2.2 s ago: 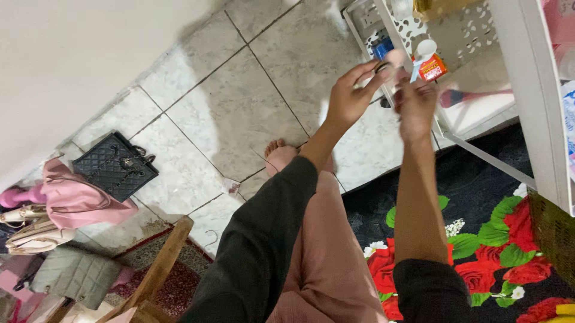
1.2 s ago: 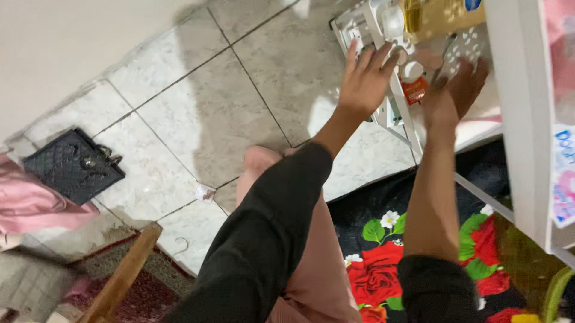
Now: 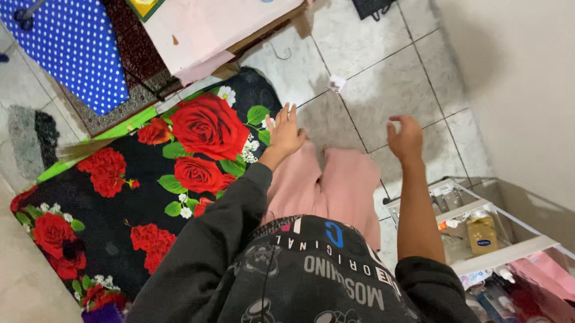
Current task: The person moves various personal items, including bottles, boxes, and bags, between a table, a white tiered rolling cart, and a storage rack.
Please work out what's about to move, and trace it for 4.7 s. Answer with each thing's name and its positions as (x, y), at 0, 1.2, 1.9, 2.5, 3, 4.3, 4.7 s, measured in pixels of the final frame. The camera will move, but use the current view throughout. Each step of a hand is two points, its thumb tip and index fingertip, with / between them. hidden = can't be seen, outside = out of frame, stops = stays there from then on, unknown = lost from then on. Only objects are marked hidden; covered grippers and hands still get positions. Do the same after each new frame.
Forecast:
small white plastic packet: (337, 83) (335, 83) (345, 60) outside (187, 0) outside outside
left hand: (305, 131)/(292, 104) (297, 97)/(291, 83) (302, 86)/(287, 66) (233, 48)/(210, 39) (174, 2)/(181, 4) outside outside
right hand: (389, 124)/(392, 120) (335, 84)/(343, 79) (334, 62)/(337, 59) outside outside outside outside

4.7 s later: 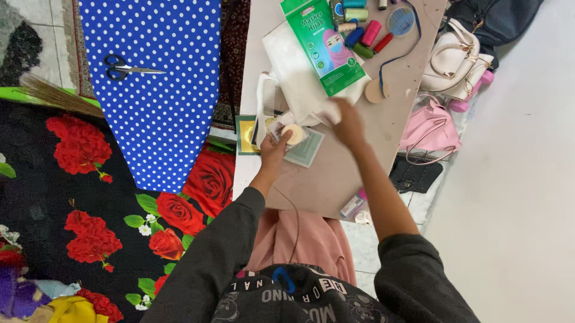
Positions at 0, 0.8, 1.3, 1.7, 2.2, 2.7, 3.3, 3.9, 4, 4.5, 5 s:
small white plastic packet: (281, 125) (261, 147) (279, 184) (315, 244) outside outside outside outside hidden hidden hidden
small round cream powder puff: (292, 135) (270, 153) (287, 192) (310, 273) outside outside outside outside outside outside outside
round tan compact: (376, 92) (365, 109) (298, 209) (325, 287) outside outside outside outside outside outside outside
left hand: (290, 131)/(286, 129) (265, 153)/(262, 150) (285, 197)/(282, 185) (312, 257)/(312, 243) outside outside outside outside outside outside outside
right hand: (321, 117)/(329, 99) (352, 116)/(372, 99) (292, 221)/(300, 194) (312, 289)/(334, 269) outside outside outside outside outside outside outside

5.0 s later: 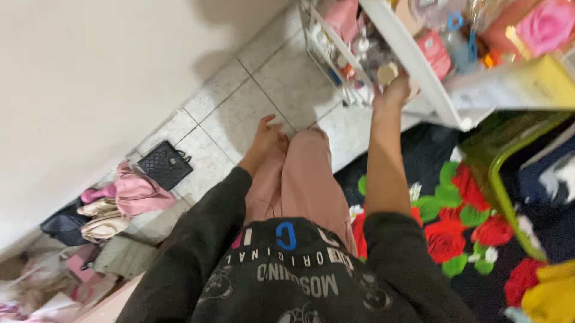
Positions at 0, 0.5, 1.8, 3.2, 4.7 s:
round tan compact: (388, 102) (384, 114) hidden hidden hidden
left hand: (281, 126)/(275, 118) (261, 149)/(234, 150) (233, 319)/(239, 321) outside outside
right hand: (405, 68)/(404, 68) (272, 129)/(269, 125) (183, 305)/(185, 298) (70, 322)/(75, 318) outside

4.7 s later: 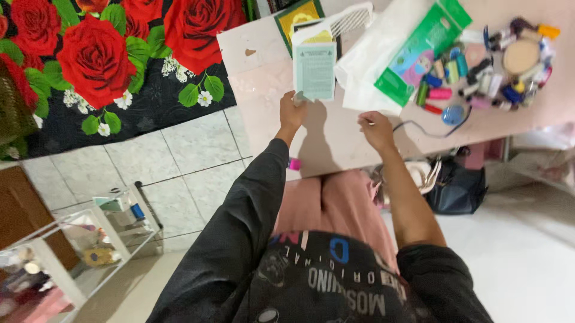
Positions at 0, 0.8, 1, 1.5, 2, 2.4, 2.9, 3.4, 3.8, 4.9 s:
pale green booklet pages: (314, 72) (312, 73) (282, 89) (269, 89) (252, 106) (256, 106) (264, 110) (310, 94) hidden hidden
black and yellow booklet cover: (314, 38) (314, 48) (316, 59) (339, 95) (311, 96) (310, 96) (317, 93) (337, 84) (318, 94) (319, 96)
left hand: (304, 103)/(292, 93) (300, 94)/(295, 98) (278, 114)/(275, 115) (264, 114)/(264, 112) (252, 128)/(253, 129) (256, 128)/(257, 128) (263, 130)/(264, 130) (305, 112)/(302, 113) (303, 113)/(300, 110) (306, 109)/(300, 107)
right hand: (359, 120)/(360, 118) (330, 48)/(341, 48) (332, 52)/(342, 53) (346, 79)/(348, 75) (306, 123)/(319, 89) (304, 123)/(319, 89) (324, 110)/(325, 106) (348, 96)/(345, 90) (317, 113)/(323, 97) (399, 79)/(407, 76)

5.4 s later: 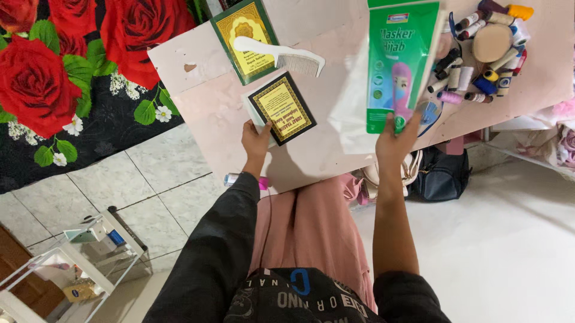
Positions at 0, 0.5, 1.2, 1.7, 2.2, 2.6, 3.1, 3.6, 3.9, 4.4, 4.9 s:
black and yellow booklet cover: (282, 109) (254, 105) (231, 111) stops
green hijab mask packet: (401, 65) (334, 86) (285, 96) stops
folded white sheet: (359, 99) (289, 134) (261, 129) stops
round beige powder puff: (491, 43) (491, 43) (491, 43) (491, 43) (491, 43) (491, 43) (482, 39) (399, 105) (363, 112) (350, 118) (355, 121)
small pink plastic case: hidden hidden hidden hidden hidden hidden hidden (538, 38) (516, 40) (513, 43) (464, 86)
left hand: (269, 122)/(258, 120) (254, 125)/(248, 121) (248, 133)/(236, 132) (270, 126)/(239, 119) (348, 129)/(329, 109) (372, 134)/(361, 110) (358, 126)/(348, 99) (413, 105)/(405, 99) (381, 107)/(372, 102) (363, 112)/(356, 108) (365, 120)/(356, 110)
right hand: (389, 115)/(408, 105) (332, 136)/(337, 123) (303, 128)/(315, 122) (390, 115)/(404, 96) (407, 102)/(414, 87) (455, 100)/(476, 88) (473, 56)/(516, 25) (418, 127)/(448, 78) (489, 54)/(501, 46) (480, 59)/(505, 40) (437, 91)/(443, 82)

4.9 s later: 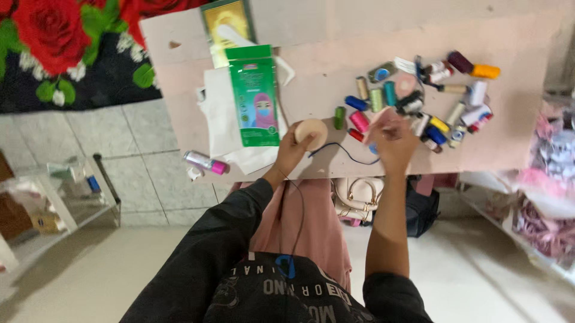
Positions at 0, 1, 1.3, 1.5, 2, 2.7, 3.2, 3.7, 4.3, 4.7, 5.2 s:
round beige powder puff: (311, 134) (186, 174) (168, 177) (157, 178) (170, 189) (130, 245) (91, 274) (59, 265) (45, 250) (44, 251) (28, 253)
small pink plastic case: (386, 126) (169, 172) (147, 176) (134, 179) (148, 192) (91, 260) (47, 292) (10, 280) (2, 262) (4, 263) outside
white comb: (265, 56) (252, 37) (273, 36) (280, 34) (190, 103) (108, 183) (80, 222) (40, 208) (39, 196) (50, 190) hidden
left hand: (312, 134)/(309, 124) (180, 169)/(186, 166) (161, 172)/(167, 170) (148, 173)/(155, 171) (161, 186)/(163, 184) (110, 249)/(120, 241) (67, 279)/(78, 273) (31, 270)/(45, 265) (22, 254)/(34, 250) (21, 255)/(33, 251) (3, 256)/(15, 252)
right hand: (375, 125)/(382, 119) (276, 67)/(286, 52) (275, 81)/(288, 65) (282, 64)/(292, 65) (202, 127)/(210, 120) (113, 198)/(113, 189) (63, 226)/(71, 223) (32, 210)/(34, 207) (33, 197)/(32, 195) (39, 196)/(40, 194) (2, 234)/(15, 230)

